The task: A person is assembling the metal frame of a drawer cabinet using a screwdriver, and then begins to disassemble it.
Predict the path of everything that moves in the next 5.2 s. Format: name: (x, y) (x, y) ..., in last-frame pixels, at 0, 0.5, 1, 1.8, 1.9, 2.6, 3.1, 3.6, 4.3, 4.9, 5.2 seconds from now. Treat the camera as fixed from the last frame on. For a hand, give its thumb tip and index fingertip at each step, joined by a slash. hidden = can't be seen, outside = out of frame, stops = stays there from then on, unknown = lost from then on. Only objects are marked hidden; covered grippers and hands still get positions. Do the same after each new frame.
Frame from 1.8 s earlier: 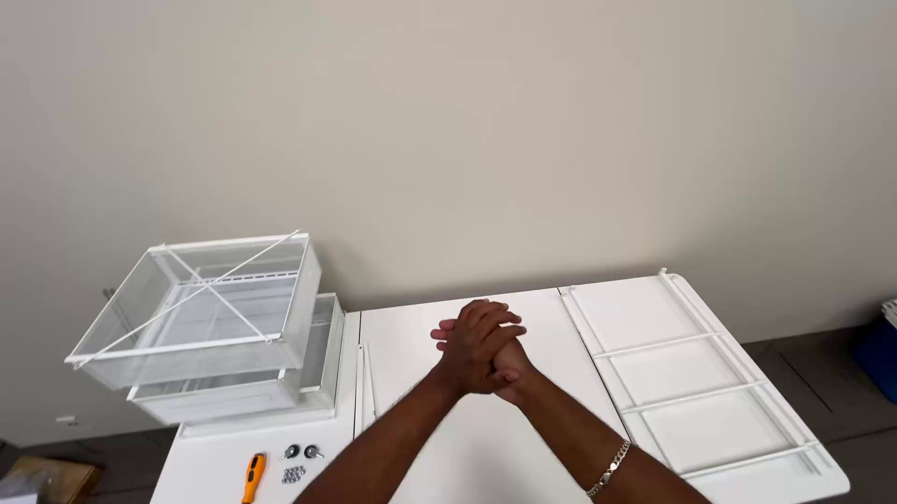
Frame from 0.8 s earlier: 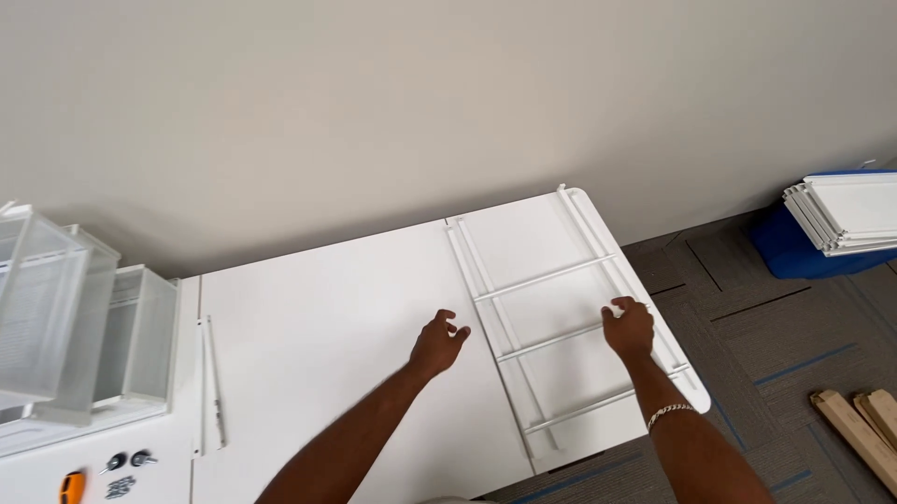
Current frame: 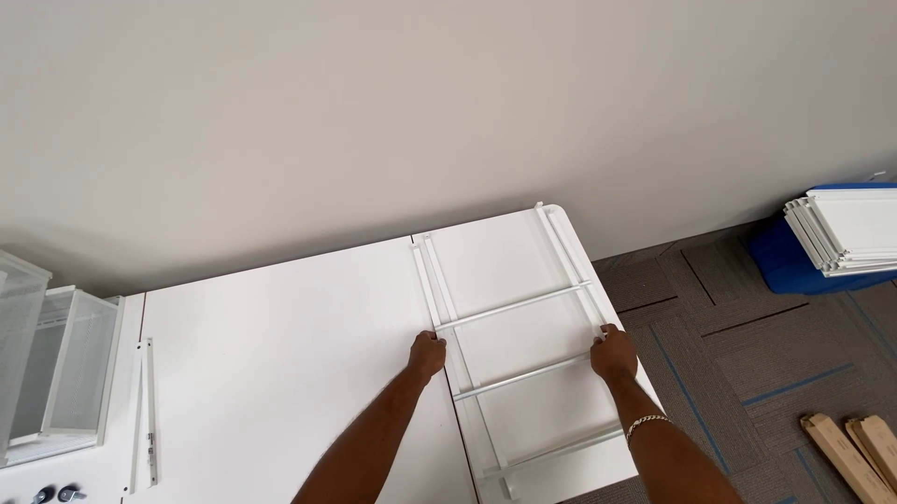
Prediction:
white ladder-like side frame: (526, 353) (494, 345) (355, 376) (52, 413) outside outside outside outside outside outside outside
white crossbar with label: (151, 410) (151, 410) (151, 410) (151, 410) (151, 410) (151, 410) (151, 410) (167, 399) outside outside outside
left hand: (443, 341)/(436, 339) (397, 308)/(404, 306) (201, 384)/(244, 368) outside/(128, 487) outside outside (141, 490)/(137, 480) (188, 463)/(177, 465) outside outside outside
right hand: (596, 339)/(602, 333) (585, 311)/(588, 300) (435, 256)/(440, 245) (71, 417)/(84, 349) outside outside outside outside outside outside outside

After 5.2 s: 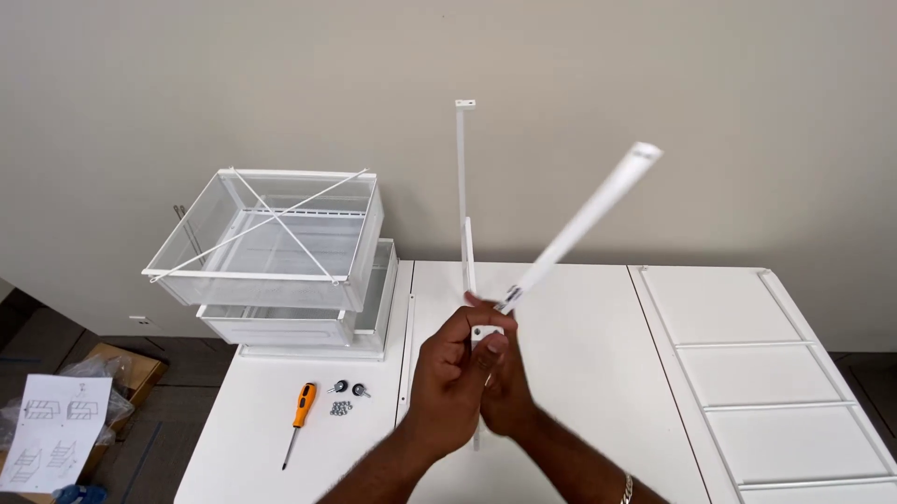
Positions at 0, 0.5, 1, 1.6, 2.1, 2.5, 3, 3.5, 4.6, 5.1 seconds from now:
white ladder-like side frame: (469, 269) (522, 244) (557, 266) (550, 245) (524, 240) (524, 233) (520, 231) (505, 255) (461, 281) (463, 285)
white crossbar with label: (577, 228) (686, 241) (763, 234) (703, 295) (691, 286) (669, 287) (668, 288) (670, 291) (612, 279) (617, 277)
left hand: (500, 336)/(515, 326) (521, 283)/(538, 281) (526, 269)/(534, 267) (537, 274)/(546, 261) (521, 274)/(532, 257) (518, 280)/(528, 243) (521, 281)/(525, 241) (413, 292)/(400, 259) (354, 414)/(354, 406) (360, 400)/(360, 395)
right hand: (460, 357)/(472, 325) (631, 320)/(687, 270) (712, 259)/(699, 245) (617, 289)/(610, 273) (598, 280)/(595, 267) (585, 279)/(580, 265) (585, 274)/(547, 263) (569, 283)/(539, 266) (551, 278)/(540, 268) (550, 276)/(535, 267)

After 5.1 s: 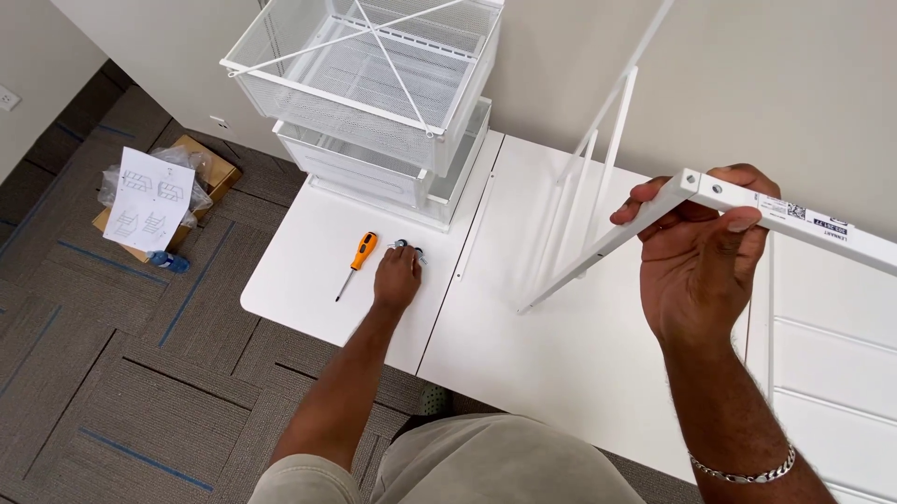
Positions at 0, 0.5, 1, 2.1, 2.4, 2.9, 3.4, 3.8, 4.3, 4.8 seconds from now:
white ladder-like side frame: (600, 182) (628, 172) (712, 122) (715, 126) (722, 124) (724, 124) (715, 122) (722, 104) (703, 119) (640, 181)
white crossbar with label: (848, 238) outside outside outside outside outside outside outside outside outside
small silver screw: hidden (551, 217) hidden hidden hidden hidden hidden hidden (691, 186) (723, 188)
left hand: (413, 262)/(414, 258) (543, 219)/(554, 208) (734, 189)/(762, 177) (719, 199)/(738, 197) (723, 197)/(731, 195) (735, 197)/(741, 190) (730, 202)/(758, 201) (739, 194)/(749, 149) (729, 191)/(774, 160) (376, 190)/(382, 188)
right hand: (749, 208)/(716, 187) (753, 218)/(718, 178) (750, 213)/(709, 176) (736, 207)/(699, 172) (741, 205)/(703, 169) (739, 202)/(701, 166) (726, 204)/(691, 172) (724, 202)/(688, 172) (723, 208)/(687, 176) (754, 212)/(715, 175)

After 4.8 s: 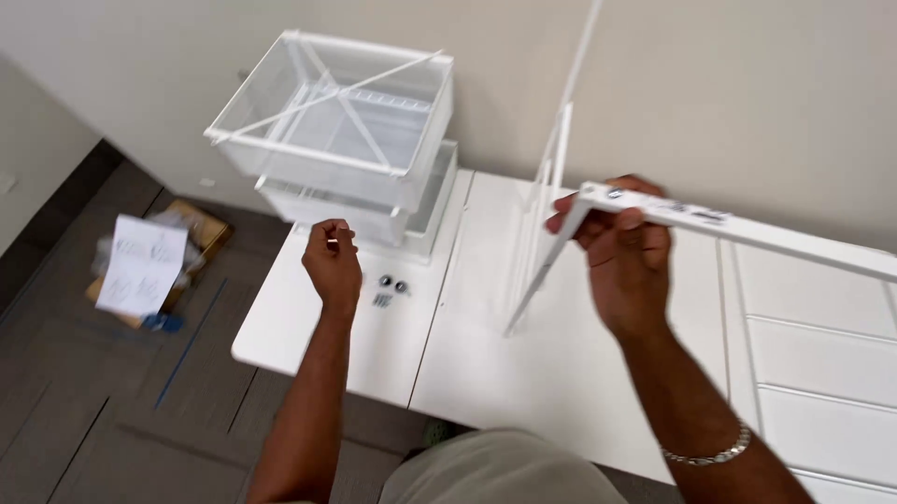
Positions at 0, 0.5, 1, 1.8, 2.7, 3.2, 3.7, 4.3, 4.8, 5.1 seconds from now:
white ladder-like side frame: (549, 196) (520, 196) (539, 182) (554, 133) (573, 146) stops
white crossbar with label: (768, 235) (689, 219) (758, 235) (748, 238) (766, 243) stops
orange-handled screwdriver: (350, 304) (343, 300) (409, 212) (602, 186) (844, 248) (835, 255) (839, 259) stops
small silver screw: (614, 195) (632, 195) (597, 190) (561, 194) hidden hidden (562, 194) hidden hidden hidden
left hand: (342, 229)/(347, 227) (343, 307)/(336, 303) (408, 224)/(404, 198) (568, 189)/(585, 157) (573, 198)/(596, 189) (558, 198)/(576, 195) (555, 195)/(567, 191) (555, 188)/(574, 192) (558, 191)/(577, 192) (563, 192)/(560, 186)
right hand: (637, 211)/(610, 185) (642, 213)/(627, 198) (623, 210)/(600, 182) (583, 212)/(567, 189) outside/(847, 232) outside/(830, 245) outside/(834, 250) (896, 269)/(828, 247) stops

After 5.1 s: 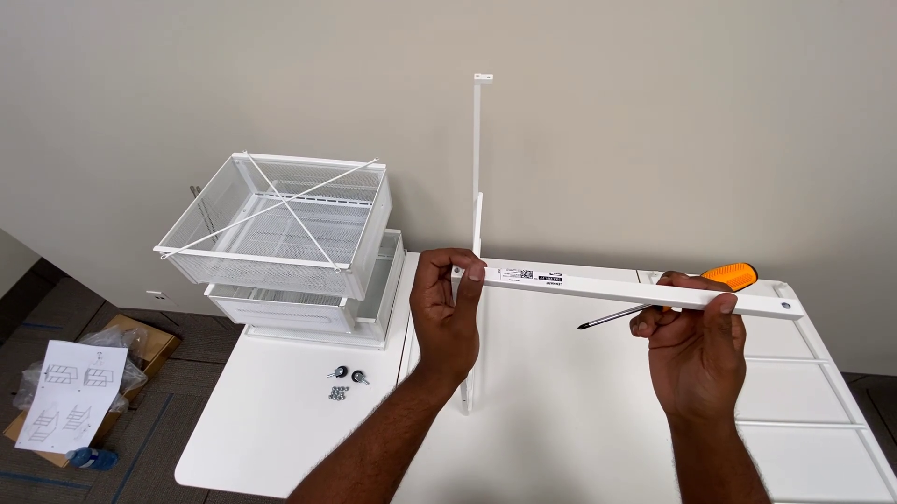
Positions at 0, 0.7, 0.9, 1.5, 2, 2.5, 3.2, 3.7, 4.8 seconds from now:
left hand: (472, 267)/(470, 263) (474, 271)/(474, 268) (478, 268)/(471, 266) (471, 268)/(482, 267) (475, 268)/(480, 266) (470, 269)/(485, 267) (474, 271)/(484, 268) (471, 274)/(485, 260) (473, 272)/(487, 270)

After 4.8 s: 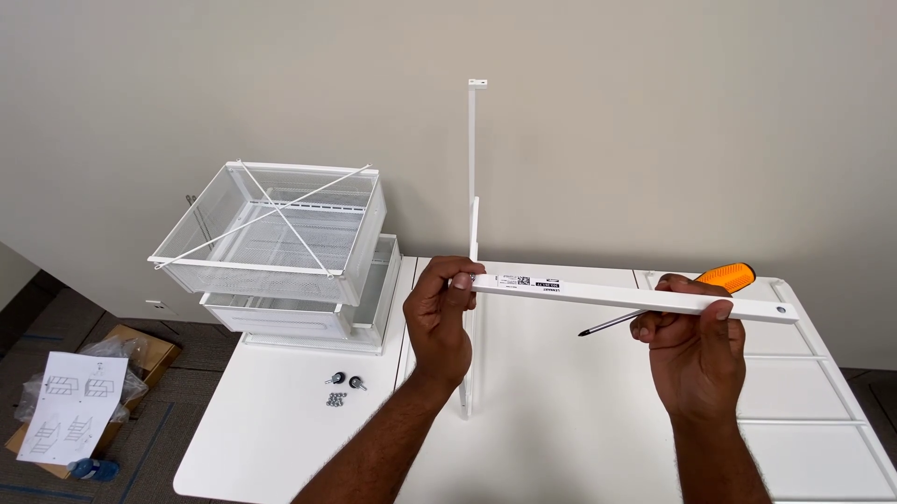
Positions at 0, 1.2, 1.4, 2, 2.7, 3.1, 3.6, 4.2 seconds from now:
orange-handled screwdriver: (676, 298) (673, 298) (672, 299) (674, 298) (674, 299) (675, 299) (679, 298) (597, 391)
left hand: (464, 276)/(478, 274) (470, 279)/(484, 277) (476, 277)/(473, 277) (462, 280)/(468, 255) (457, 279)/(480, 270) (460, 284)/(472, 264) (514, 294)/(495, 283) (526, 306)/(493, 282)
right hand: (721, 303)/(676, 289) (722, 303)/(678, 291) (720, 303)/(677, 290) (721, 301)/(676, 291) (722, 303)/(678, 291) (723, 302)/(680, 290) (740, 300)/(679, 284) (602, 394)/(575, 353)

